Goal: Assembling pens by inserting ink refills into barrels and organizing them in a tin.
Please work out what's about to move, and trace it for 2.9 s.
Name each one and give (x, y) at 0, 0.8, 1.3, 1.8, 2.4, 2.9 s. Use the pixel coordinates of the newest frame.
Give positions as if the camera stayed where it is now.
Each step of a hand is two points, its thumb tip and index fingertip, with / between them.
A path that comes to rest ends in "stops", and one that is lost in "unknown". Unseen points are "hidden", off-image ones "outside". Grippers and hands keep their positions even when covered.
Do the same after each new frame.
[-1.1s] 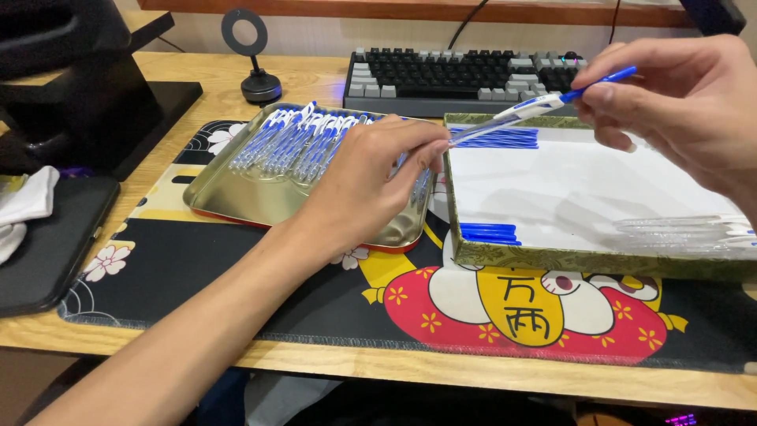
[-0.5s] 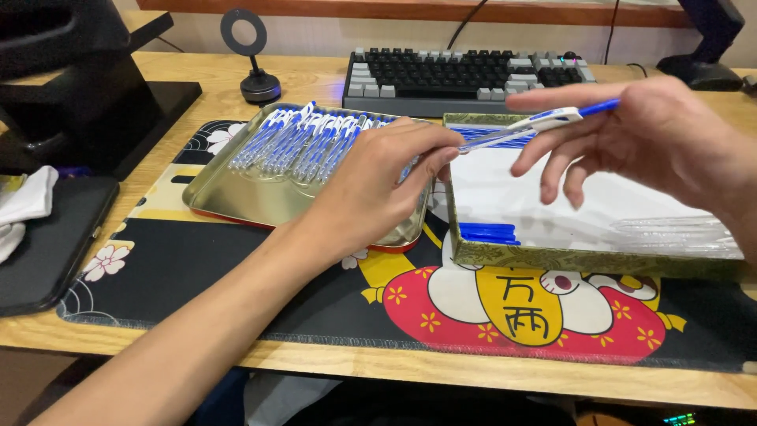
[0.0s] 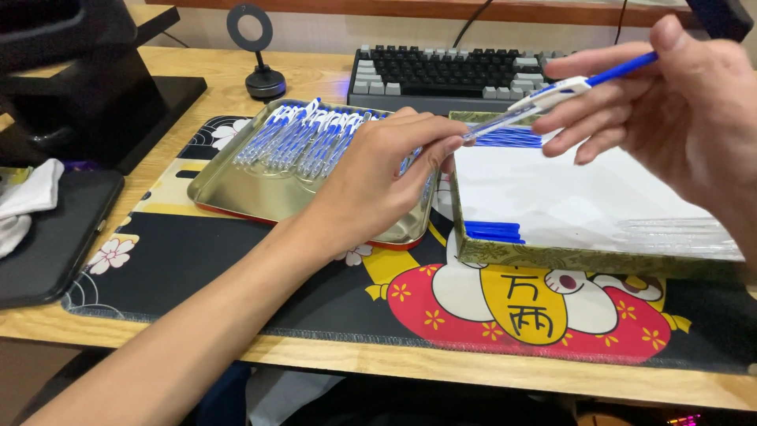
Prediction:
clear pen with white clip and blue end: (542, 103) (511, 109) (530, 123) (525, 129) (319, 98) hidden
left hand: (458, 145)/(475, 140) (446, 140)/(451, 134) (462, 151)/(475, 138) (467, 158)/(475, 149) (311, 106)/(308, 134) (316, 128)/(296, 126)
right hand: (655, 24)/(545, 74) (600, 68)/(554, 82) (605, 97)/(518, 112) (520, 133)/(508, 133) (573, 105)/(555, 98) (565, 94)/(565, 94)

